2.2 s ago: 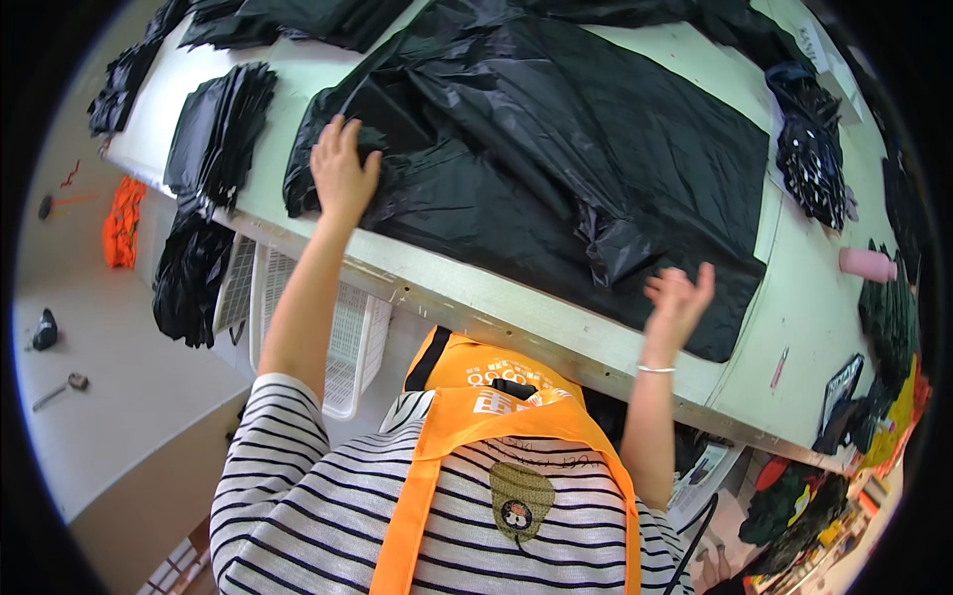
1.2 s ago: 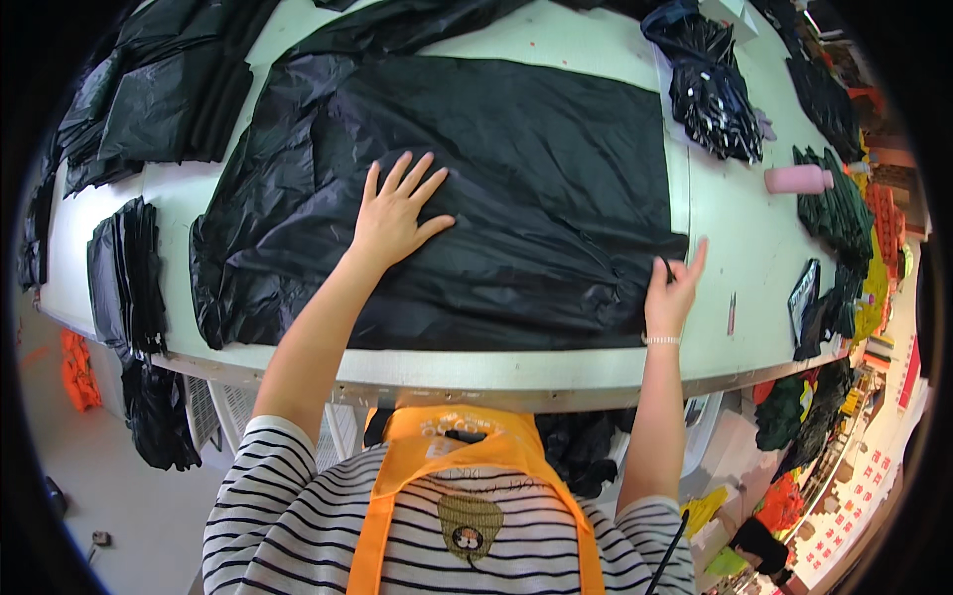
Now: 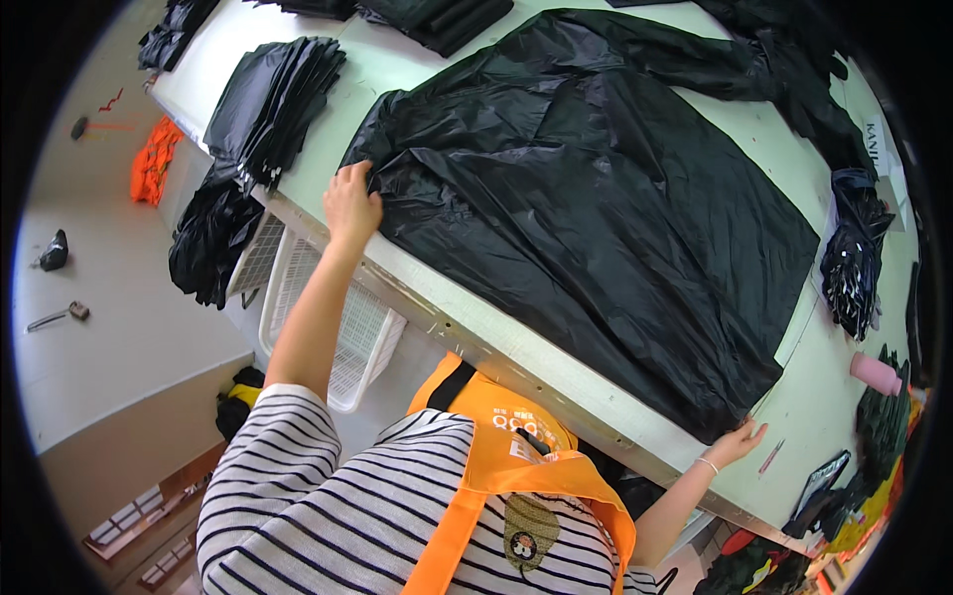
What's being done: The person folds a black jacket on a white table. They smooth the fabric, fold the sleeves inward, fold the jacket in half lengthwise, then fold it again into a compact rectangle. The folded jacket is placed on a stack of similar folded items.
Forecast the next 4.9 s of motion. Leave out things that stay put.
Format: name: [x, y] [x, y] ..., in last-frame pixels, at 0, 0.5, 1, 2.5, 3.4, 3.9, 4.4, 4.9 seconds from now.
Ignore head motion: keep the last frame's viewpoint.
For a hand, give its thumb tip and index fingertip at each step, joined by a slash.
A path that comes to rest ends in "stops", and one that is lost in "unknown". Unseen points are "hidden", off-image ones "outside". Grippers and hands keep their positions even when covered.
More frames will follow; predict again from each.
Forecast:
black jacket: [573, 231] [614, 224] [627, 207] [569, 277] [530, 238] [579, 275] [607, 310] [658, 342]
left hand: [388, 191]/[380, 166] [580, 238]/[594, 196] [564, 58]/[539, 19] [418, 256]/[407, 228] [416, 245]/[421, 232] [422, 115]/[430, 86] [567, 233]/[593, 187] [585, 311]/[610, 261]
right hand: [752, 425]/[764, 425] [776, 421]/[811, 417] [796, 267]/[816, 233] [720, 348]/[759, 324] [814, 565]/[823, 553] outside [777, 425]/[769, 423] [766, 444]/[756, 426]

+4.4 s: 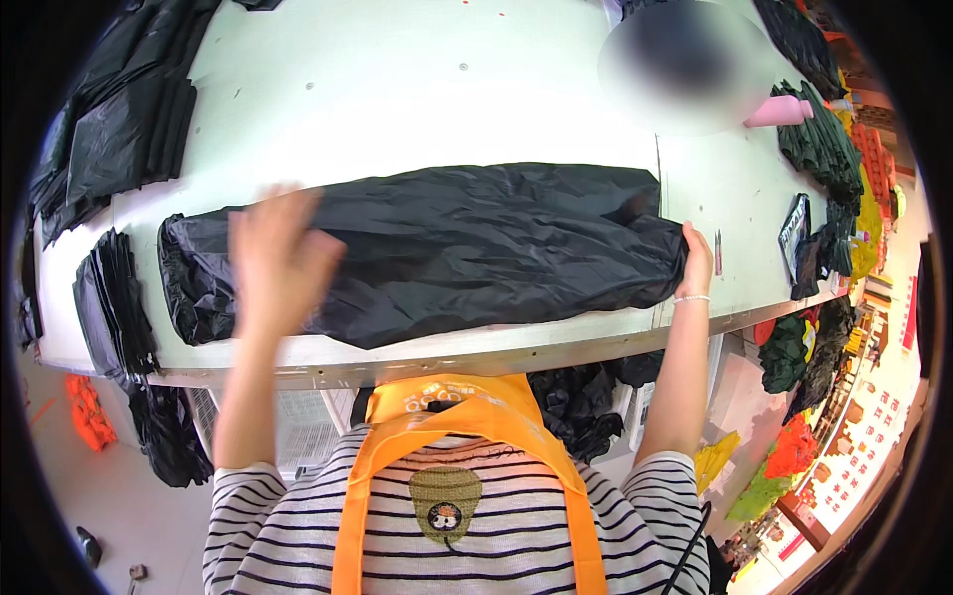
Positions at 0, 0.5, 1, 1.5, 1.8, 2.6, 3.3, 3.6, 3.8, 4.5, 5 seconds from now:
black jacket: [439, 253] [466, 256] [430, 252] [396, 256] [426, 252] [408, 241] [357, 244] [354, 243] [363, 244] [355, 233] [335, 226]
left hand: [313, 251]/[301, 198] [412, 274]/[393, 220] [420, 271]/[398, 218] [243, 241]/[211, 233] [325, 222]/[300, 189] [547, 244]/[545, 205] [402, 203]/[413, 215] [398, 201]/[407, 216] [397, 197]/[408, 213] [386, 285]/[396, 270] [385, 283]/[392, 260]
right hand: [688, 222]/[678, 226] [689, 247]/[667, 236] [690, 267]/[703, 255] [596, 223]/[622, 194] [643, 225]/[684, 213] [593, 211]/[693, 147] [461, 186]/[482, 143] [497, 257]/[527, 174] [522, 293]/[550, 231] [531, 263]/[537, 218] [399, 202]/[395, 142]

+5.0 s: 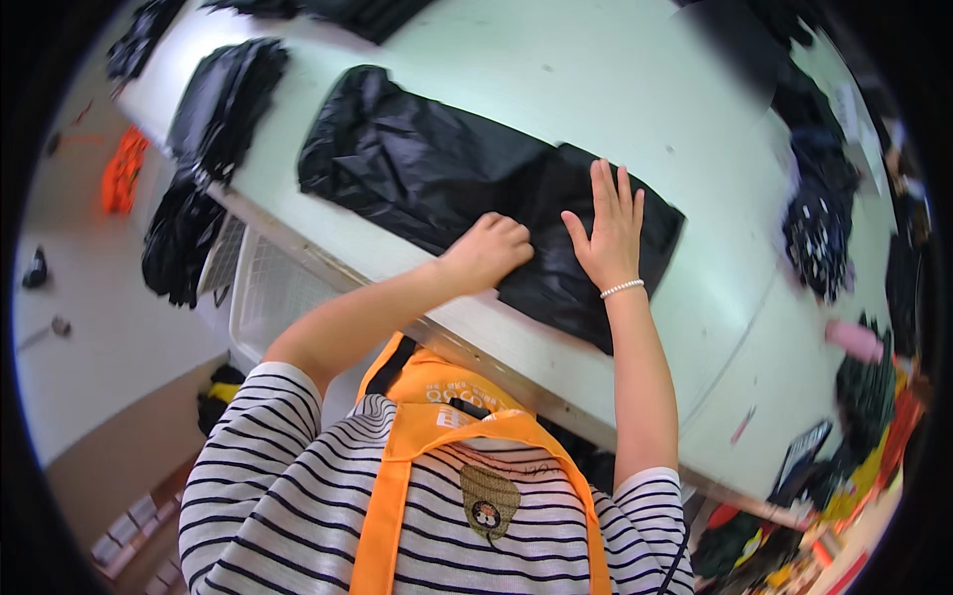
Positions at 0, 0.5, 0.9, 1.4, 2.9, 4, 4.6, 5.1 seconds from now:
black jacket: [484, 193] [459, 195] [459, 195] [459, 195] [584, 217] [552, 297] [554, 298] [548, 291]
flat folded black garment: [365, 12] [365, 12] outside outside hidden hidden hidden hidden
left hand: [501, 270]/[521, 256] [340, 25]/[347, 39] [377, 29]/[383, 39] [286, 64]/[362, 46] [538, 303]/[541, 276] [482, 358]/[490, 351] [498, 360]/[450, 283] [497, 342]/[476, 310]
right hand: [567, 218]/[600, 172] [610, 157]/[628, 136] [411, 4]/[474, 5] [552, 108]/[657, 106] [604, 244]/[614, 208] [573, 320]/[598, 274] [587, 365]/[636, 352] [573, 346]/[602, 329]

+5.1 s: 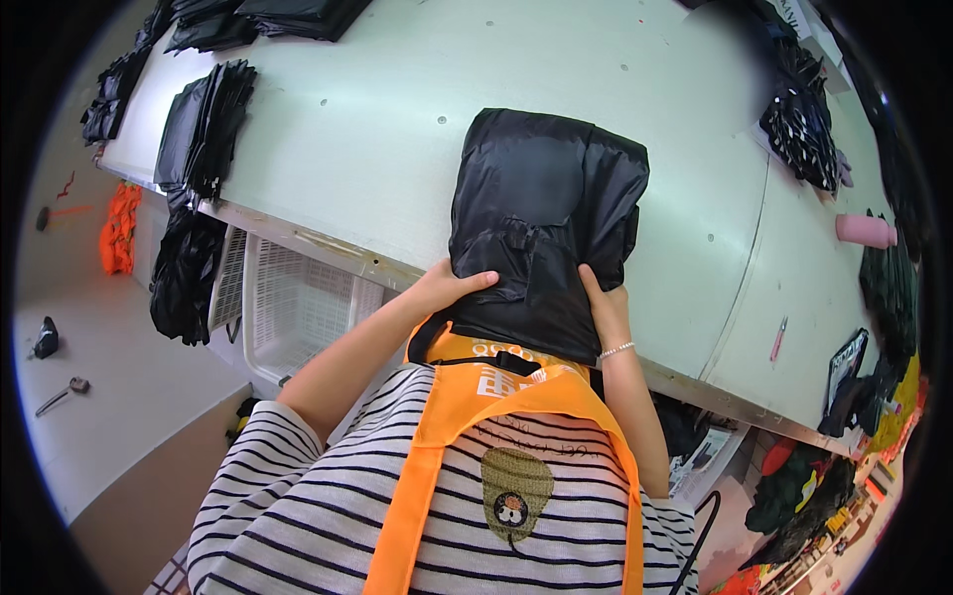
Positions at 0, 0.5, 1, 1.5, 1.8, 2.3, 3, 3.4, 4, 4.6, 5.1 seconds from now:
black jacket: [543, 231] [539, 216] [466, 129] [447, 135] [440, 140] [511, 207] [581, 359] [417, 282] [434, 207] [477, 194] [476, 226]
black zippered pouch: [185, 131] [185, 131] [185, 131] [185, 131] [189, 133] [251, 51] [480, 131] [468, 117] [499, 119] [515, 83] [490, 85]
left hand: [497, 279]/[473, 259] [502, 253]/[467, 243] [509, 213]/[505, 196] [364, 169]/[367, 163] [204, 137]/[198, 137] [276, 100]/[284, 71] [472, 187]/[476, 179] [460, 138]/[464, 134] [397, 201]/[409, 176] [417, 148]/[419, 149] [400, 188]/[413, 177]
right hand: [577, 267]/[606, 254] [571, 261]/[615, 230] [451, 193]/[526, 124] [479, 204]/[509, 129] [479, 194]/[506, 130] [500, 257]/[529, 242] [525, 398]/[564, 385] [450, 364]/[486, 317] [448, 274]/[490, 255] [480, 257]/[527, 267] [482, 246]/[525, 262]

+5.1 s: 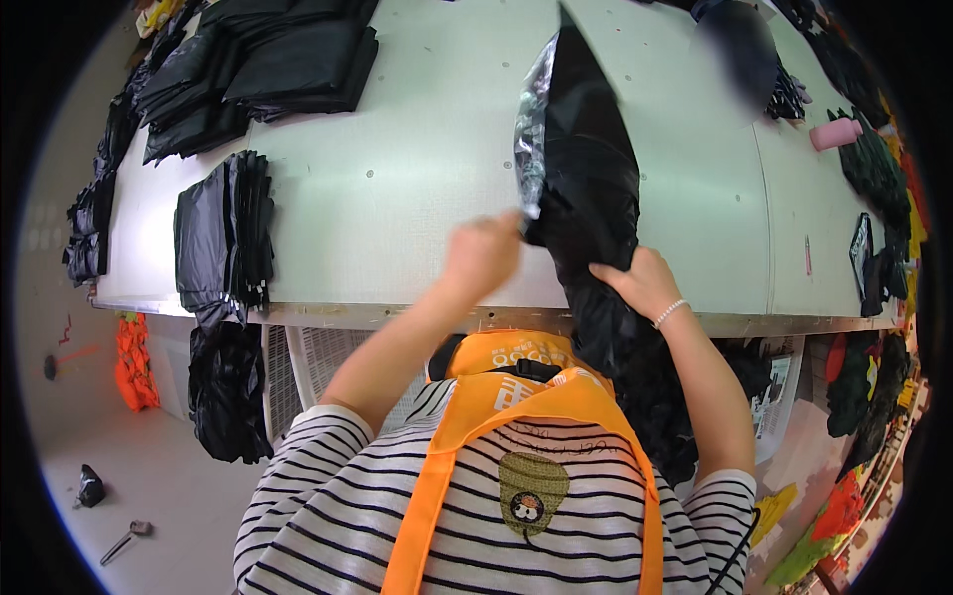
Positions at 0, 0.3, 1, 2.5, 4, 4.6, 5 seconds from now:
black jacket: [593, 253] [592, 308] [599, 283] [565, 171] hidden hidden hidden
black zippered pouch: [573, 126] [554, 169] [654, 174] [561, 121] [589, 162] [555, 166] [540, 151]
left hand: [510, 239]/[518, 225] [565, 311]/[541, 297] [531, 283]/[553, 216] [559, 247]/[537, 233] [579, 216]/[613, 208] [552, 233]/[580, 223] [553, 212]/[581, 201]
right hand: [595, 269]/[625, 271] [578, 265]/[602, 260] [615, 211]/[623, 193] [576, 215]/[558, 232] [633, 247]/[648, 243] [612, 263]/[612, 252] [590, 255]/[588, 244]

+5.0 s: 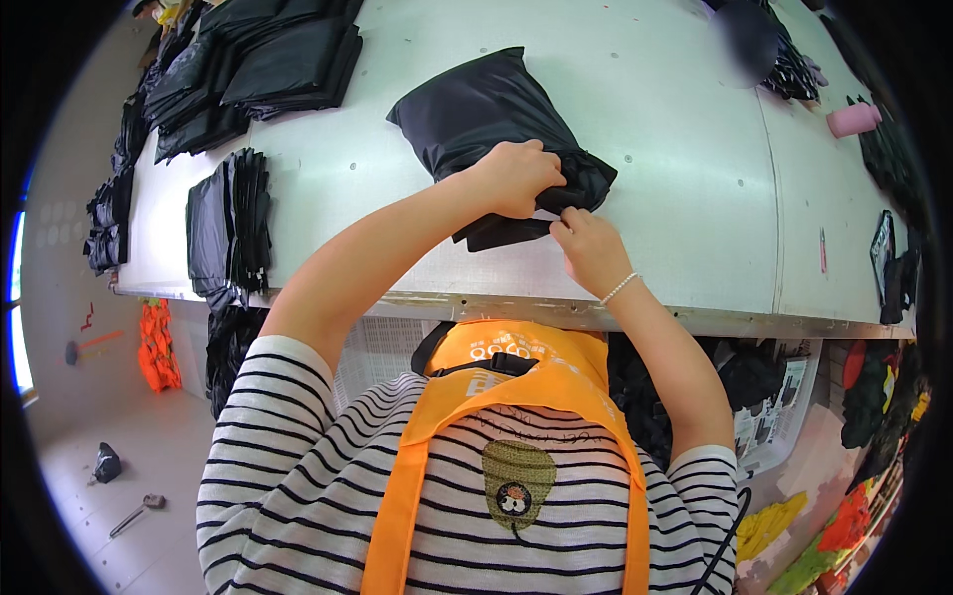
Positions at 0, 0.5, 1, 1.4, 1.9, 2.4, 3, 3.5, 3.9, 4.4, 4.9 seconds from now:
black zippered pouch: [494, 137] [493, 131] [498, 147] [519, 178] [525, 225] [523, 229] [530, 234] [528, 230] [524, 228] stops
left hand: [525, 198]/[557, 186] [539, 177]/[568, 161] [579, 196]/[593, 176] [559, 265]/[602, 236] [615, 243]/[636, 220] [610, 250]/[626, 226] [586, 224]/[597, 185] [561, 235]/[562, 181] [604, 221]/[606, 178] [606, 239]/[612, 201] [576, 247]/[605, 215]
right hand: [566, 242]/[563, 231] [525, 217]/[523, 220] [538, 268]/[535, 261] [568, 301]/[564, 298] [620, 269]/[633, 244] [646, 241]/[653, 223] [639, 256]/[658, 236] [604, 211]/[605, 162] [632, 209]/[660, 162] [624, 281]/[659, 228] [595, 289]/[637, 235]

